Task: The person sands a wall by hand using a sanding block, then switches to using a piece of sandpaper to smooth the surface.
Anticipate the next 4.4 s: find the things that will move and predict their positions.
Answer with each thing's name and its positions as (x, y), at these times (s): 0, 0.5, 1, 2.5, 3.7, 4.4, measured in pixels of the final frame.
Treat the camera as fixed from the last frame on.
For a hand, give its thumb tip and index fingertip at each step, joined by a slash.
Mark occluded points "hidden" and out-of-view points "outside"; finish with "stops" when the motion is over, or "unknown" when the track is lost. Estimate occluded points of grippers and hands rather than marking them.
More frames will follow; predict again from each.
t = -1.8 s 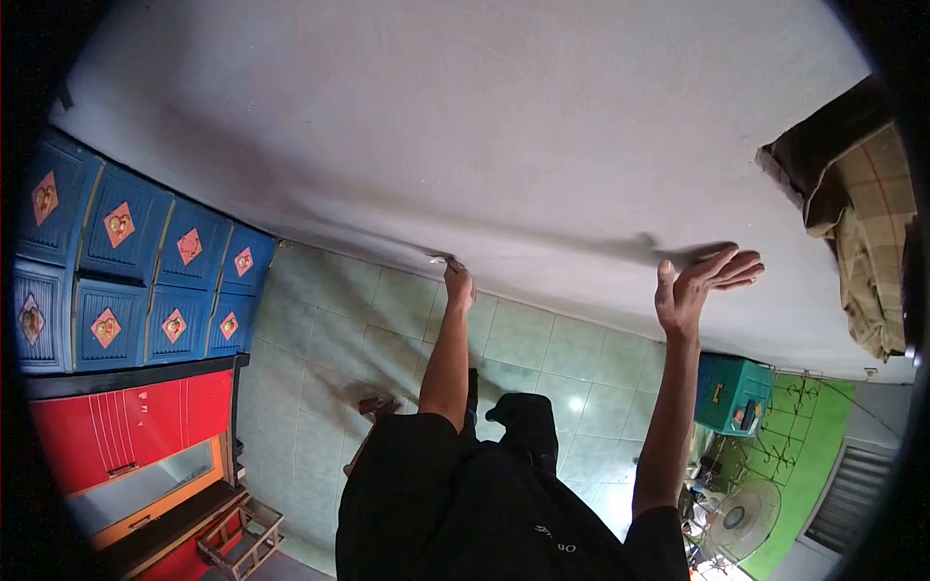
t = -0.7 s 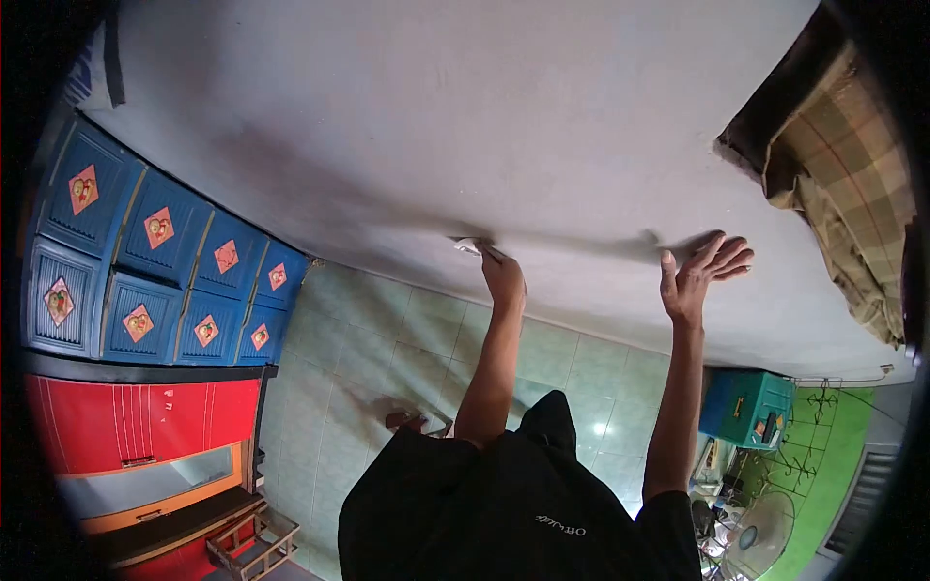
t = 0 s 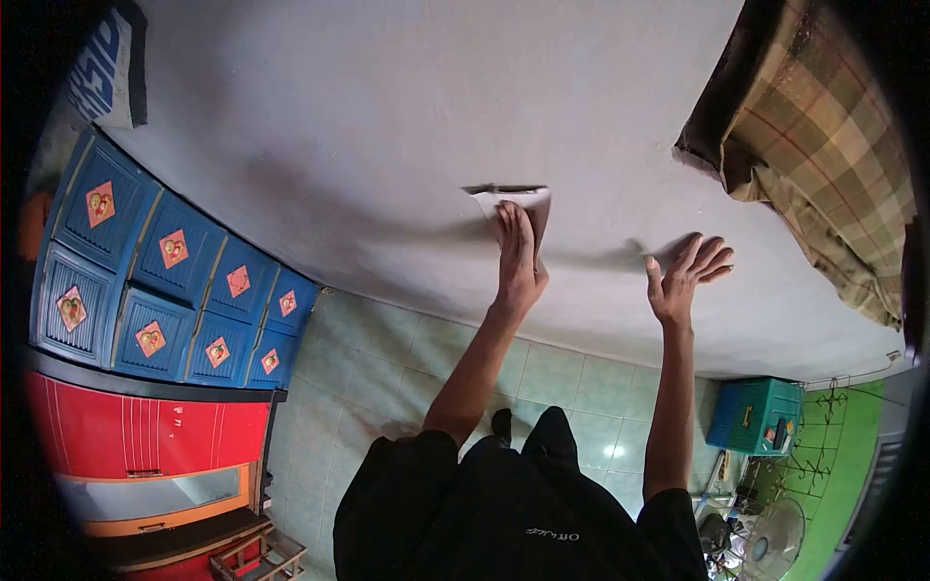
folded brown and white sandpaper: (516, 211) (511, 188) (499, 171) (616, 111) (760, 280) (805, 302)
left hand: (529, 241)/(518, 205) (530, 222)/(509, 186) (524, 212)/(500, 174) (647, 183)/(619, 123) (741, 305)/(764, 282) (787, 310)/(810, 291)

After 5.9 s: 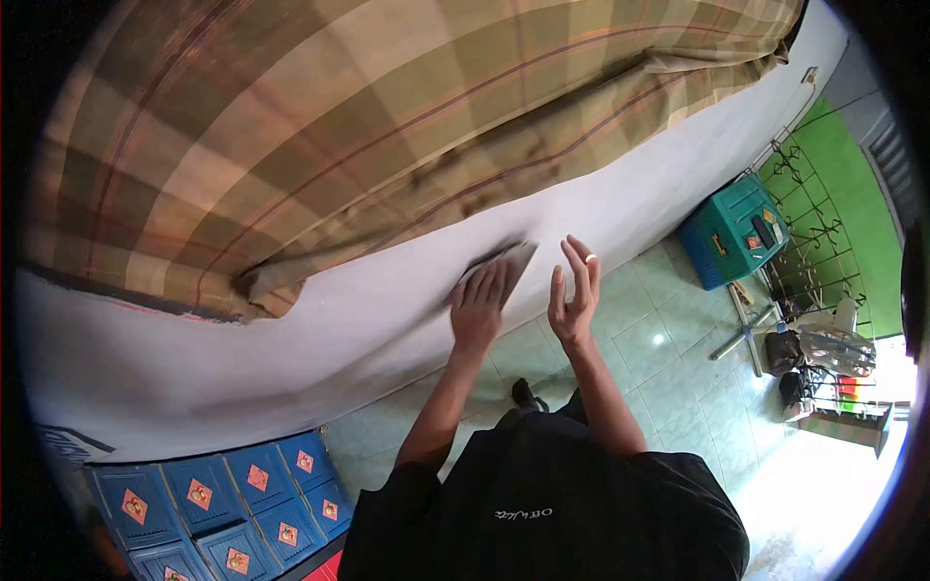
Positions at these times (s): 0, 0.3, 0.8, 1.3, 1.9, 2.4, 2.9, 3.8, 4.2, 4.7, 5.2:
folded brown and white sandpaper: (503, 269) (465, 269) (523, 310) (609, 293) (632, 225) (644, 205) (676, 187) (676, 188) (664, 190) (649, 207) (627, 222)
left hand: (494, 294)/(498, 262) (457, 295)/(458, 266) (506, 336)/(513, 329) (501, 322)/(495, 290) (506, 266)/(502, 253) (502, 254)/(498, 244) (520, 253)/(510, 240) (536, 228)/(523, 224) (536, 218)/(523, 219) stops
right hand: (560, 266)/(568, 239) (514, 304)/(516, 281) (498, 366)/(503, 311) (597, 291)/(601, 281) (630, 214)/(614, 209) (643, 195)/(624, 195) (684, 176)/(656, 163) (683, 170)/(655, 161) (668, 170)/(643, 154) (653, 181)/(634, 165) (644, 203)/(624, 182)

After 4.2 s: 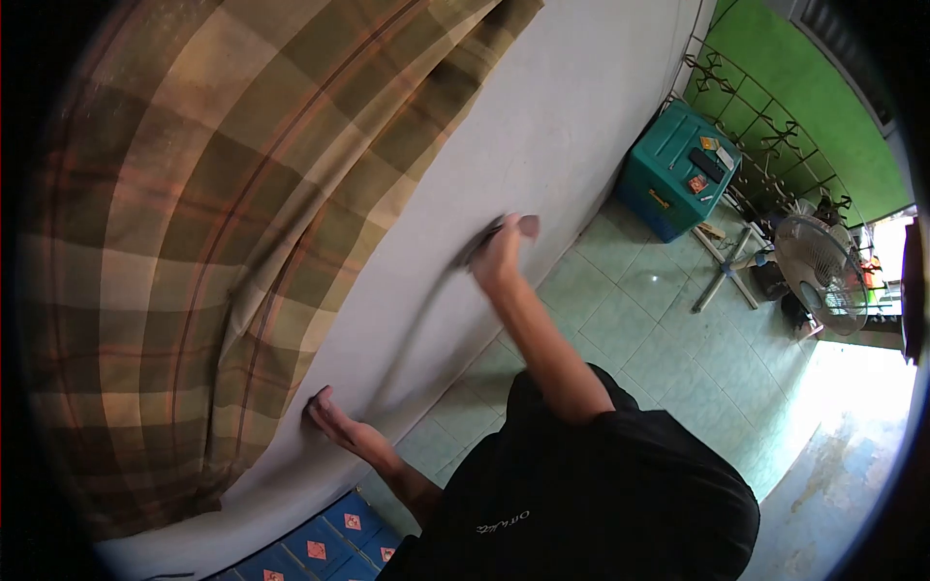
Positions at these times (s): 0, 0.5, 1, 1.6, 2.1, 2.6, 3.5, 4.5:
folded brown and white sandpaper: (516, 229) (503, 258) (495, 272) (488, 275) (494, 277) (496, 274) (489, 281) (498, 273)
left hand: (322, 400)/(327, 387) (320, 398)/(329, 384) (326, 398)/(329, 389) (327, 393)/(329, 388) (323, 393)/(329, 388) (325, 398)/(328, 387) (322, 399)/(328, 389) (340, 396)/(338, 387)
right hand: (510, 205)/(478, 194) (498, 225)/(471, 214) (508, 241)/(479, 226) (512, 235)/(490, 223) (513, 239)/(483, 233) (512, 238)/(484, 227) (510, 252)/(490, 240) (509, 240)/(488, 229)

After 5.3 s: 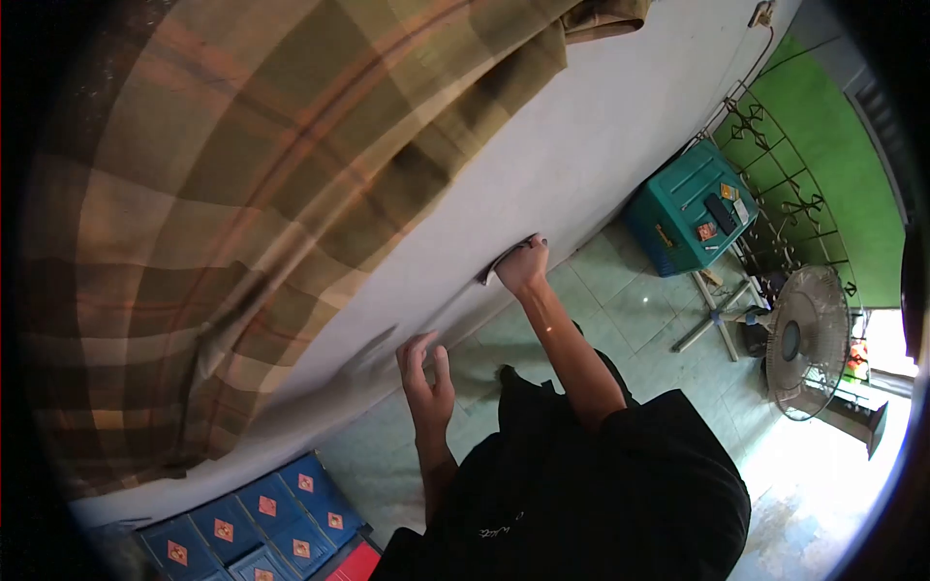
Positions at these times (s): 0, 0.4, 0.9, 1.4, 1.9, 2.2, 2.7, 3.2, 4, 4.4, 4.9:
folded brown and white sandpaper: (506, 260) (509, 251) (515, 249) (527, 248) (522, 249) (531, 246) (525, 246) (525, 246) (552, 220) (564, 207) (581, 197)
left hand: (441, 347)/(434, 334) (460, 338)/(454, 325) (466, 329)/(460, 314) (467, 318)/(461, 304) (462, 310)/(455, 296) (455, 305)/(443, 289) (471, 317)/(461, 302) (474, 325)/(463, 310) (466, 315)/(453, 299) (478, 316)/(465, 299) (480, 306)/(467, 288)
right hand: (532, 222)/(511, 205) (535, 217)/(515, 199) (545, 214)/(525, 195) (550, 215)/(528, 199) (540, 214)/(519, 195) (552, 208)/(529, 193) (550, 217)/(524, 199) (550, 214)/(526, 197) (580, 185)/(567, 169) (592, 173)/(589, 159) (595, 172)/(603, 169)

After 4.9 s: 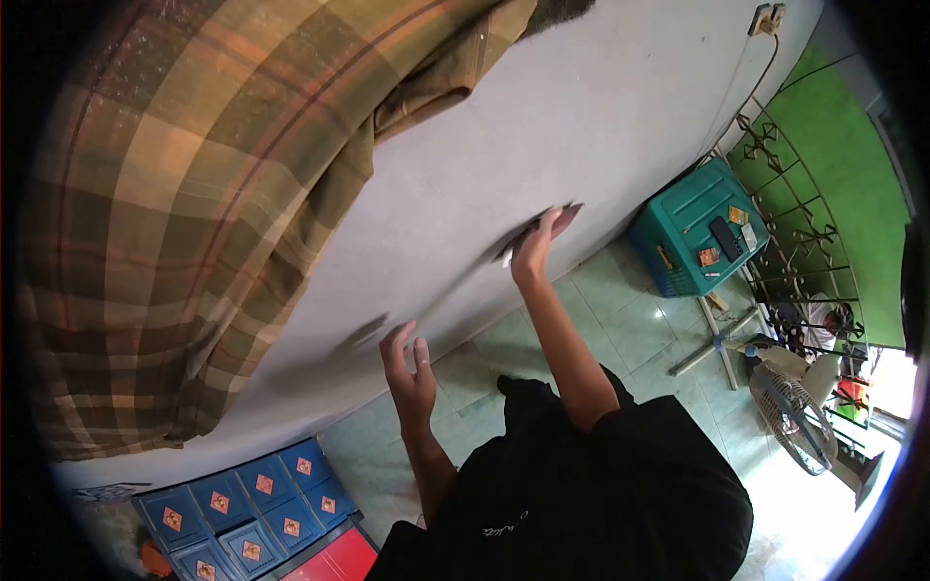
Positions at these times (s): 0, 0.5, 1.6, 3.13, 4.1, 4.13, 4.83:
folded brown and white sandpaper: (545, 228) (533, 215) (536, 229) (544, 223) (535, 215) (529, 214) (548, 226)
left hand: (420, 335)/(411, 318) (422, 336)/(415, 320) (416, 324)/(413, 309) (397, 330)/(399, 313) unknown
right hand: (558, 204)/(574, 198) (506, 229)/(540, 190) (534, 252)/(528, 224) (533, 243)/(535, 219) (522, 246)/(525, 214) (521, 245)/(522, 215) (530, 247)/(533, 217)

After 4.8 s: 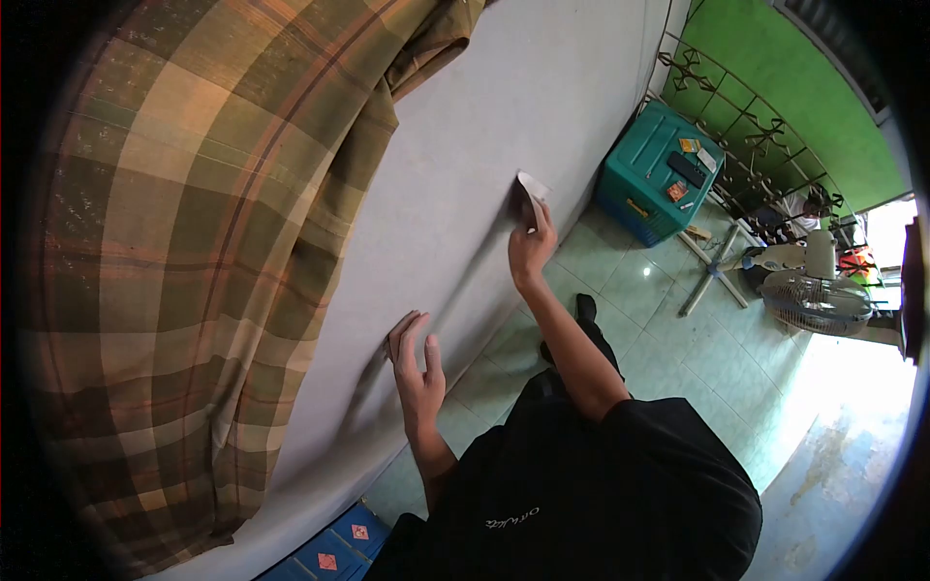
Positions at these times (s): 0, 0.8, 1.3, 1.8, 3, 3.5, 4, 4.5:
folded brown and white sandpaper: (532, 193) (510, 238) (503, 212) (512, 211) (490, 187) (477, 147) (484, 149) (502, 128)
left hand: (431, 335)/(426, 316) (433, 332)/(427, 314) (433, 331)/(427, 312) (423, 337)/(419, 320) (404, 353)/(395, 336) stops
right hand: (521, 220)/(517, 189) (509, 243)/(507, 233) (501, 241)/(496, 211) (504, 246)/(495, 215) (487, 224)/(473, 192) (491, 187)/(472, 148) (499, 186)/(475, 152) (507, 171)/(480, 139)

